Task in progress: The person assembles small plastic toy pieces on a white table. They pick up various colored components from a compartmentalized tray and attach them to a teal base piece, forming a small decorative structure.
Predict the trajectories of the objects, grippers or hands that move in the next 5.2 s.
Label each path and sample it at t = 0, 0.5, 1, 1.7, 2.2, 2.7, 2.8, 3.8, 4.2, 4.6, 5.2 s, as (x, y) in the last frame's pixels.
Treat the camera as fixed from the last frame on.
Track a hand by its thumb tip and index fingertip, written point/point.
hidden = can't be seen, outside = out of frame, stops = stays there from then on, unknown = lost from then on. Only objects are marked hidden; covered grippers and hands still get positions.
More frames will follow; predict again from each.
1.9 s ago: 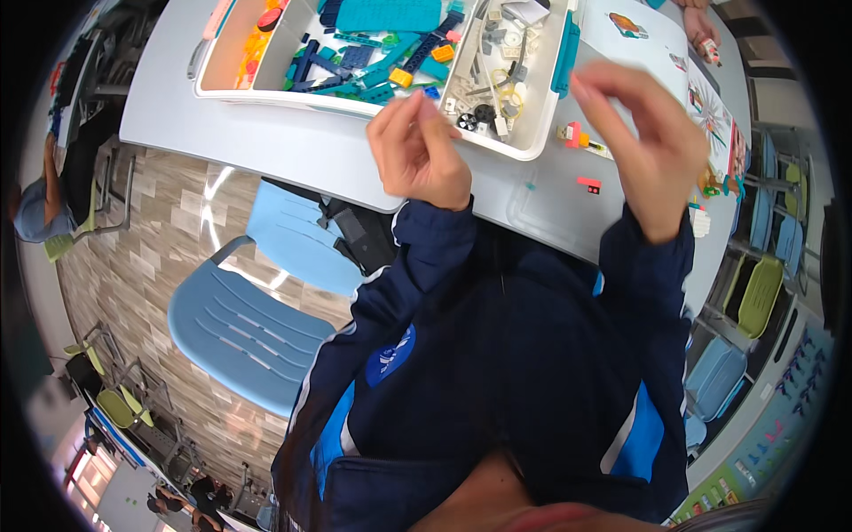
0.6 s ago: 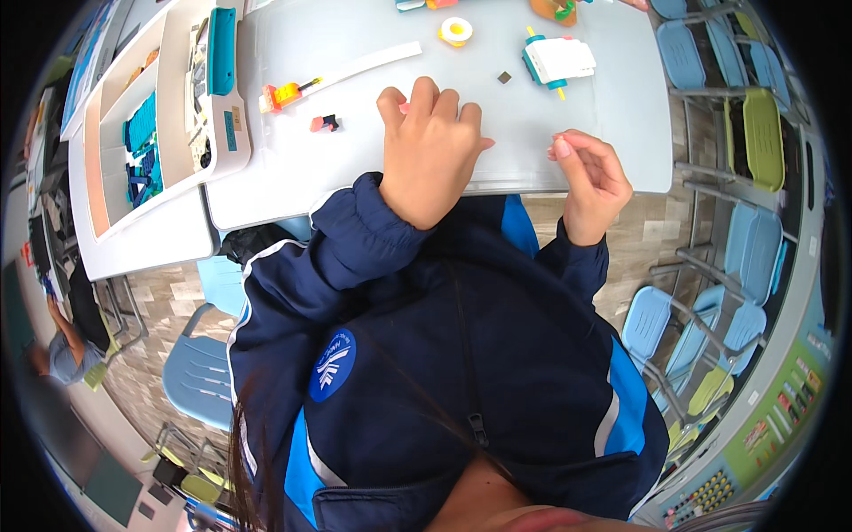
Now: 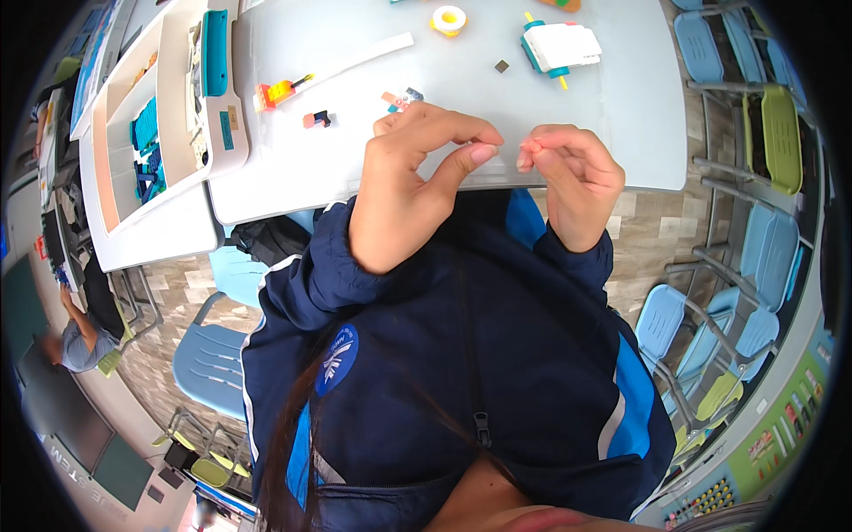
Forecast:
small teal brick: hidden (483, 202) (478, 204) (457, 195) (461, 198) (453, 195) (445, 181) (390, 172) (398, 169) (455, 132) outside
tiny coral pink piece: (528, 146) hidden hidden (471, 190) (473, 195) (462, 191) (454, 177) hidden hidden hidden hidden
left hand: (477, 150)/(487, 144) (480, 198)/(442, 185) (466, 196)/(438, 206) (453, 202)/(441, 180) (460, 197)/(451, 190) (450, 193)/(442, 189) (447, 188)/(435, 177) (393, 177)/(356, 146) (398, 175)/(385, 161) (344, 175)/(342, 166) (271, 166)/(270, 161)
right hand: (533, 153)/(537, 135) (499, 185)/(495, 180) (507, 181)/(486, 184) (468, 192)/(474, 176) (479, 180)/(473, 179) (466, 175)/(457, 174) (459, 168)/(451, 165) (410, 176)/(394, 146) (409, 166)/(392, 155) (473, 138)/(453, 119) (624, 24)/outside

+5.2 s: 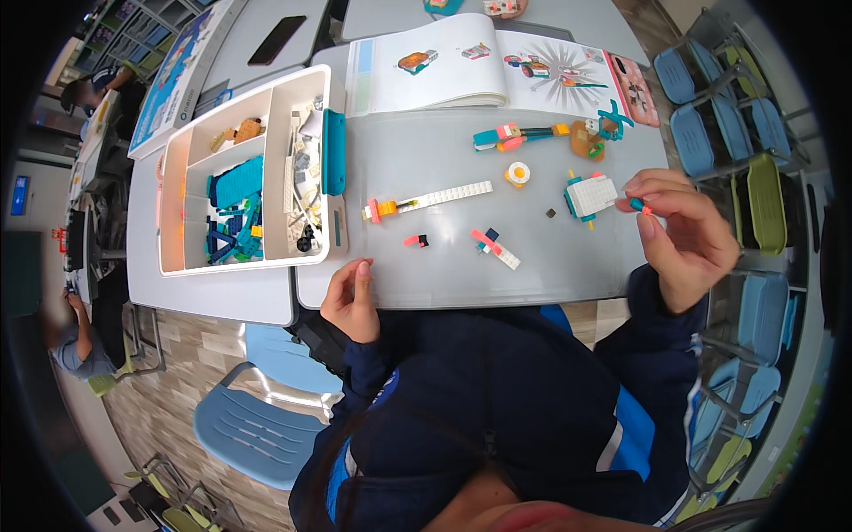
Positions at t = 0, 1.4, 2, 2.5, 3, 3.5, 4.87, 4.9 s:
left hand: (362, 266)/(358, 261) (369, 284)/(366, 283) (373, 271)/(368, 266) (294, 303)/(290, 299) (277, 345)/(273, 349) (284, 359)/(275, 359) (259, 213)/(258, 204) (260, 214)/(260, 204)
right hand: (640, 219)/(645, 194) (482, 4)/(478, 1) outside (449, 84)/(417, 74) (273, 178)/(255, 187) (268, 186)/(254, 186) (271, 192)/(272, 187) (270, 191)/(272, 187)

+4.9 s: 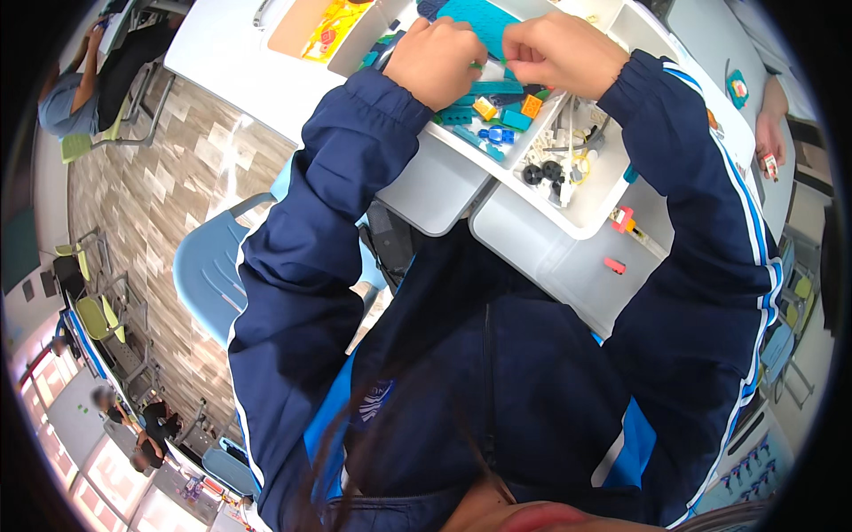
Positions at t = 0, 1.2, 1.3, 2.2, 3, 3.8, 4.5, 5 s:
small green leaf piece: (475, 65) (585, 190) (587, 194) (431, 56) (420, 67) (404, 64) (382, 117) (373, 114)
left hand: (469, 71)/(477, 60) (562, 196)/(585, 160) (565, 199)/(590, 163) (419, 59)/(414, 41) (413, 73)/(407, 57) (394, 75)/(387, 53) (390, 134)/(378, 107) (379, 132)/(367, 101)
right hand: (522, 70)/(525, 67) (645, 181)/(615, 153) (647, 188)/(617, 160) (741, 104)/(741, 99) (740, 110)/(741, 105) (751, 113)/(759, 118) (444, 48)/(429, 34) (443, 58)/(424, 50)

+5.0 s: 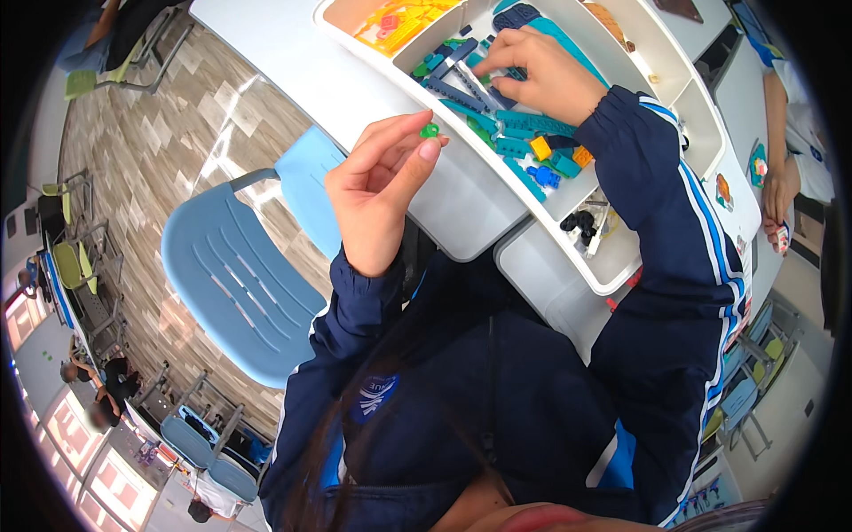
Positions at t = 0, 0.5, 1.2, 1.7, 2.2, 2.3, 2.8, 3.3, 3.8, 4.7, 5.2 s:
small green leaf piece: (430, 130) (423, 131) (410, 136) (391, 147) (391, 156) (391, 158) (374, 166) (417, 149) (462, 49) (451, 59) hidden
left hand: (433, 152)/(427, 114) (422, 149)/(416, 114) (410, 144)/(401, 118) (390, 156)/(383, 133) (390, 166)/(383, 142) (389, 168)/(383, 145) (375, 178)/(366, 150) (414, 162)/(407, 133) (472, 61)/(450, 36) (462, 65)/(448, 44) (454, 61)/(447, 51)
right hand: (500, 80)/(481, 67) (488, 102)/(494, 92) (410, 80)/(410, 71) (412, 67)/(415, 66) (425, 61)/(428, 61) (424, 59)/(426, 58) (439, 74)/(440, 68) (449, 97)/(454, 90) (421, 73)/(405, 60) (400, 62)/(406, 55) (404, 63)/(410, 54)

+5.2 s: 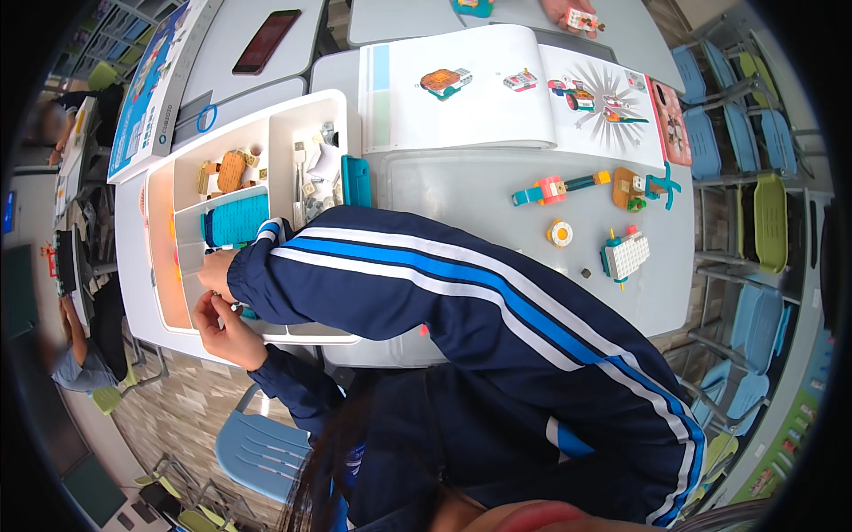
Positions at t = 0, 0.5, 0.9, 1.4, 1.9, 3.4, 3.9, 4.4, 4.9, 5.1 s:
left hand: (211, 296)/(209, 291) (208, 298)/(205, 290) (211, 297)/(209, 292) (235, 274)/(228, 272) (247, 264)/(245, 254) (394, 159)/(392, 155) (401, 162)/(400, 156) (400, 164)/(400, 162) (397, 173)/(385, 157) (411, 240)/(385, 203)
right hand: (222, 295)/(221, 286) (225, 290)/(222, 284) (225, 289)/(222, 283) (230, 279)/(227, 274) (596, 178)/(594, 86) (381, 90)/(383, 83) (622, 335)/(620, 328) (549, 297)/(550, 288) (541, 241)/(535, 231) (572, 243)/(559, 227)

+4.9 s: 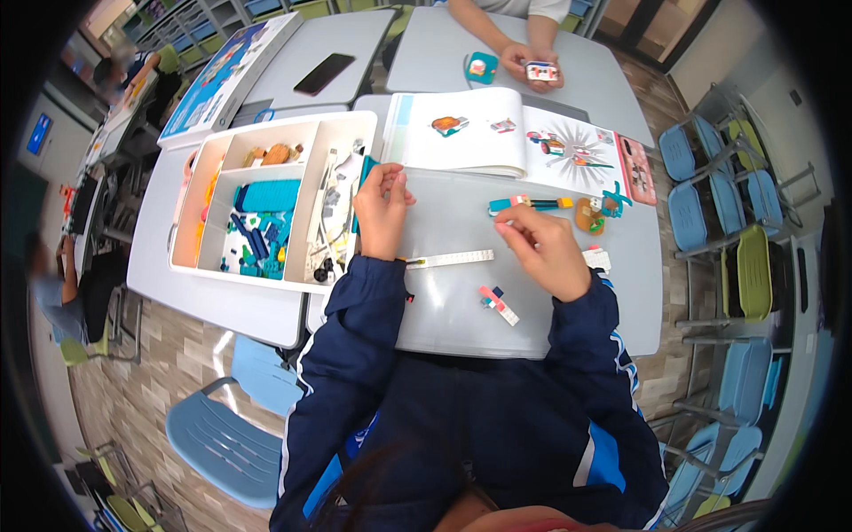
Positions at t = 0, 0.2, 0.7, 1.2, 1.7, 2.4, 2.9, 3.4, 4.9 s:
gray ribbed flexible hose: hidden hidden (334, 233) (334, 233) (334, 233) (334, 233) (330, 208) (349, 178) (319, 166)
left hand: (404, 180)/(398, 168) (405, 203)/(394, 168) (244, 223)/(239, 211) (312, 187)/(302, 164) (288, 197)/(284, 187) (287, 203)/(284, 198) (286, 198)/(284, 193) (286, 213)/(284, 200) (260, 215)/(274, 184)
right hand: (505, 228)/(501, 221) (532, 234)/(520, 220) (572, 268)/(553, 245) (358, 192)/(330, 189) (379, 204)/(360, 215) (355, 215)/(334, 211) (359, 178)/(351, 175) (396, 167)/(380, 159) (329, 216)/(313, 213)

